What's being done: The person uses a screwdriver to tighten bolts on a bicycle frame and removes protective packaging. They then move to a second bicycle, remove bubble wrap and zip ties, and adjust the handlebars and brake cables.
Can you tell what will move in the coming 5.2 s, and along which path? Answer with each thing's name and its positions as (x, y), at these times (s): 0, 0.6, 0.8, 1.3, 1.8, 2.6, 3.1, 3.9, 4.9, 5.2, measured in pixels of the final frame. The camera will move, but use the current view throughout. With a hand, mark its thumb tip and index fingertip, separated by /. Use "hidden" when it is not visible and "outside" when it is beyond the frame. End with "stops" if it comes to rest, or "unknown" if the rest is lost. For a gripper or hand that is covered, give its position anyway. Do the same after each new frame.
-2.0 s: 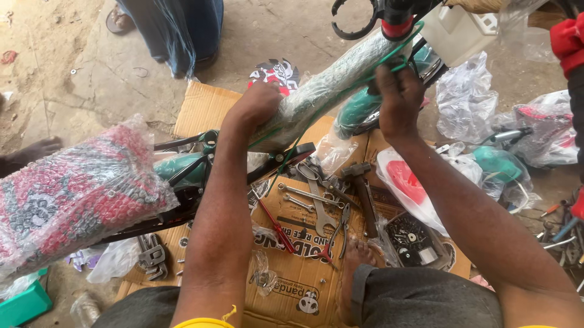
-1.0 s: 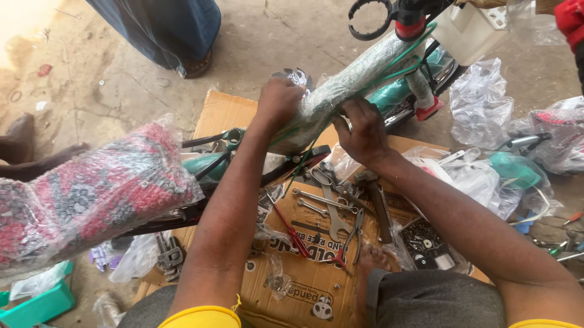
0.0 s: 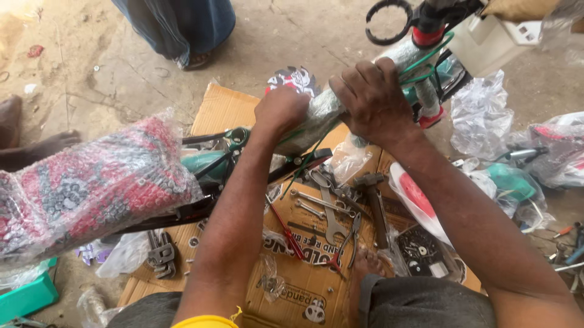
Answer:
short green brake cable: (411, 80) (411, 80) (411, 80) (371, 98) (382, 90) (363, 105) (362, 101) (358, 101) (346, 107) (352, 112)
left hand: (303, 96)/(296, 103) (303, 100)/(302, 102) (310, 99)/(311, 104) (310, 97)/(307, 99) (309, 97)/(315, 96) (311, 96)/(298, 97) (315, 95)/(305, 106) (309, 92)/(299, 97) (314, 87)/(306, 101) (310, 81)/(298, 96)
right hand: (338, 102)/(336, 78) (354, 107)/(348, 80) (348, 105)/(343, 78) (420, 79)/(424, 80) (414, 53)/(422, 69) (383, 106)/(387, 101) (348, 115)/(353, 112) (348, 117)/(363, 112) (351, 109)/(364, 117) (358, 122)/(357, 124)

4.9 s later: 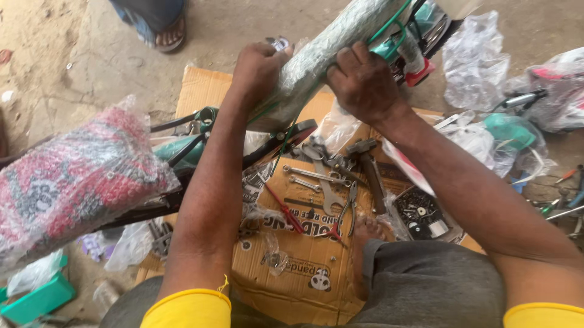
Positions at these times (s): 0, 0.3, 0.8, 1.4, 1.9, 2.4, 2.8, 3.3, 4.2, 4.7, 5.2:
plastic-wrapped teal child's bicycle: (294, 80) (291, 84) (295, 76) (296, 77) (298, 76) (299, 78) (298, 75) (302, 73) (304, 67) (304, 62) (309, 66)
short green brake cable: (324, 68) (329, 72) (343, 53) (347, 48) (348, 56) (350, 57) (348, 56) (356, 47) (387, 4) (399, 39) (375, 38)
left hand: (287, 50)/(282, 67) (282, 44)/(273, 63) (283, 52)/(279, 63) (285, 53)/(287, 63) (285, 51)/(283, 61) (289, 48)/(288, 54) (289, 49)/(291, 56) (289, 49)/(289, 56) (291, 47)/(293, 52) (294, 40)/(295, 47) (299, 42)/(297, 49)
right hand: (328, 69)/(343, 76) (335, 81)/(334, 83) (349, 73)/(353, 58) (362, 43)/(356, 46) (350, 53)/(360, 61) (370, 56)/(375, 47) (375, 11)/(392, 32) (388, 13)/(401, 33) unknown

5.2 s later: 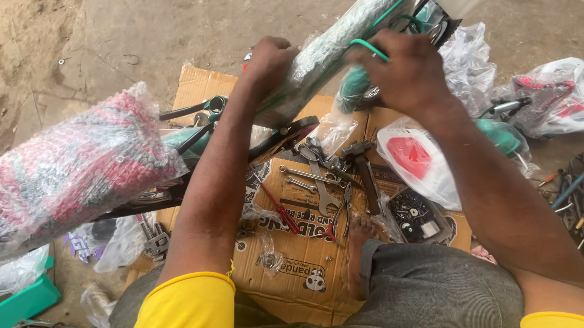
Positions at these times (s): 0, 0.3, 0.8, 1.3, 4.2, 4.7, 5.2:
plastic-wrapped teal child's bicycle: (306, 71) (304, 69) (302, 72) (304, 72) (263, 54) (266, 56) (273, 58)
short green brake cable: (370, 47) (495, 67) (396, 22) stops
left hand: (296, 49)/(294, 55) (294, 49)/(291, 57) (291, 51)/(291, 57) (294, 45)/(287, 58) (230, 45)/(242, 48) (236, 44)/(252, 44) (265, 44)/(269, 48)
right hand: (369, 64)/(385, 64) (533, 51)/(517, 57) (365, 91)/(362, 90) (342, 84)/(360, 38) unknown

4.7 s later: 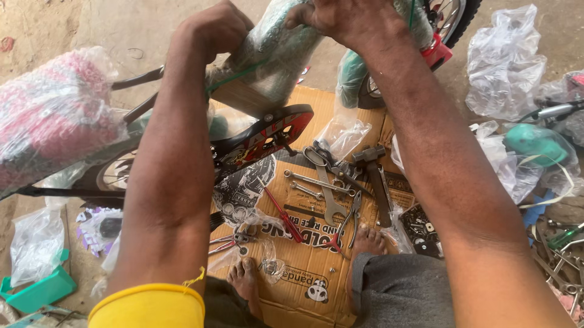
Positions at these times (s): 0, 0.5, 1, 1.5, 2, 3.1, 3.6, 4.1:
plastic-wrapped teal child's bicycle: (269, 50) (273, 55) (276, 48) (282, 66) (287, 74) (304, 89) stops
long green brake cable: (383, 10) (383, 10) (383, 10) (383, 10) (383, 10) (427, 15) (438, 16) (431, 16)
left hand: (234, 38)/(254, 37) (267, 37)/(272, 42) (251, 33)/(251, 40) (256, 58)/(262, 56) (273, 63)/(281, 68) (287, 81)/(297, 80) (298, 76)/(304, 75) (287, 74)/(295, 75)

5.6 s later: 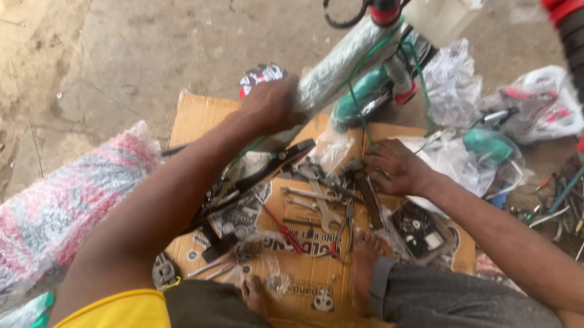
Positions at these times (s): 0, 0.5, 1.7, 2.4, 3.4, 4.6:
plastic-wrapped teal child's bicycle: (308, 93) (313, 96) (307, 94) (297, 99) (199, 128) (176, 157)
long green brake cable: (360, 114) (377, 57) (437, 102) (481, 78) (335, 150) (314, 137)
left hand: (306, 118)/(292, 95) (309, 118)/(294, 98) (299, 101)/(289, 96) (294, 108)/(279, 102) (190, 139)/(169, 125) (274, 101)/(276, 74)
right hand: (375, 166)/(370, 154) (367, 58)/(375, 76) (426, 95)/(422, 102) (475, 81)/(475, 62) (319, 143)/(315, 138) (303, 129)/(297, 124)

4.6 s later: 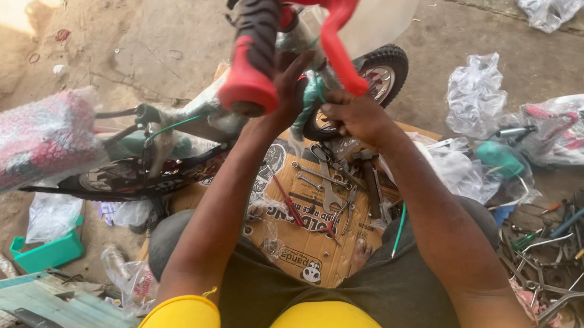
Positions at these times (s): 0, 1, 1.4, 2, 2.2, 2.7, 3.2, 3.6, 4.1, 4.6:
plastic-wrapped teal child's bicycle: (214, 108) (242, 96) (243, 96) stops
long green brake cable: (333, 114) (362, 163) (392, 135) (383, 161) (362, 145) (368, 149) (356, 153) (349, 140) (333, 130) (306, 149)
left hand: (304, 75)/(310, 50) (311, 89)/(308, 67) (315, 97)/(311, 68) (316, 94)/(314, 82) (311, 91)/(310, 89) (311, 86)/(313, 80) (318, 87)/(314, 73) (309, 87)/(309, 69) (315, 87)/(310, 76) (317, 83)/(309, 75)
right hand: (325, 105)/(321, 101) (314, 97)/(310, 104) (327, 90)/(327, 85) (319, 89)/(318, 95) (324, 90)/(321, 93) (325, 86)/(326, 95) (325, 84)/(320, 87) (326, 81)/(319, 86) (327, 80)/(319, 85) (325, 80)/(321, 96)

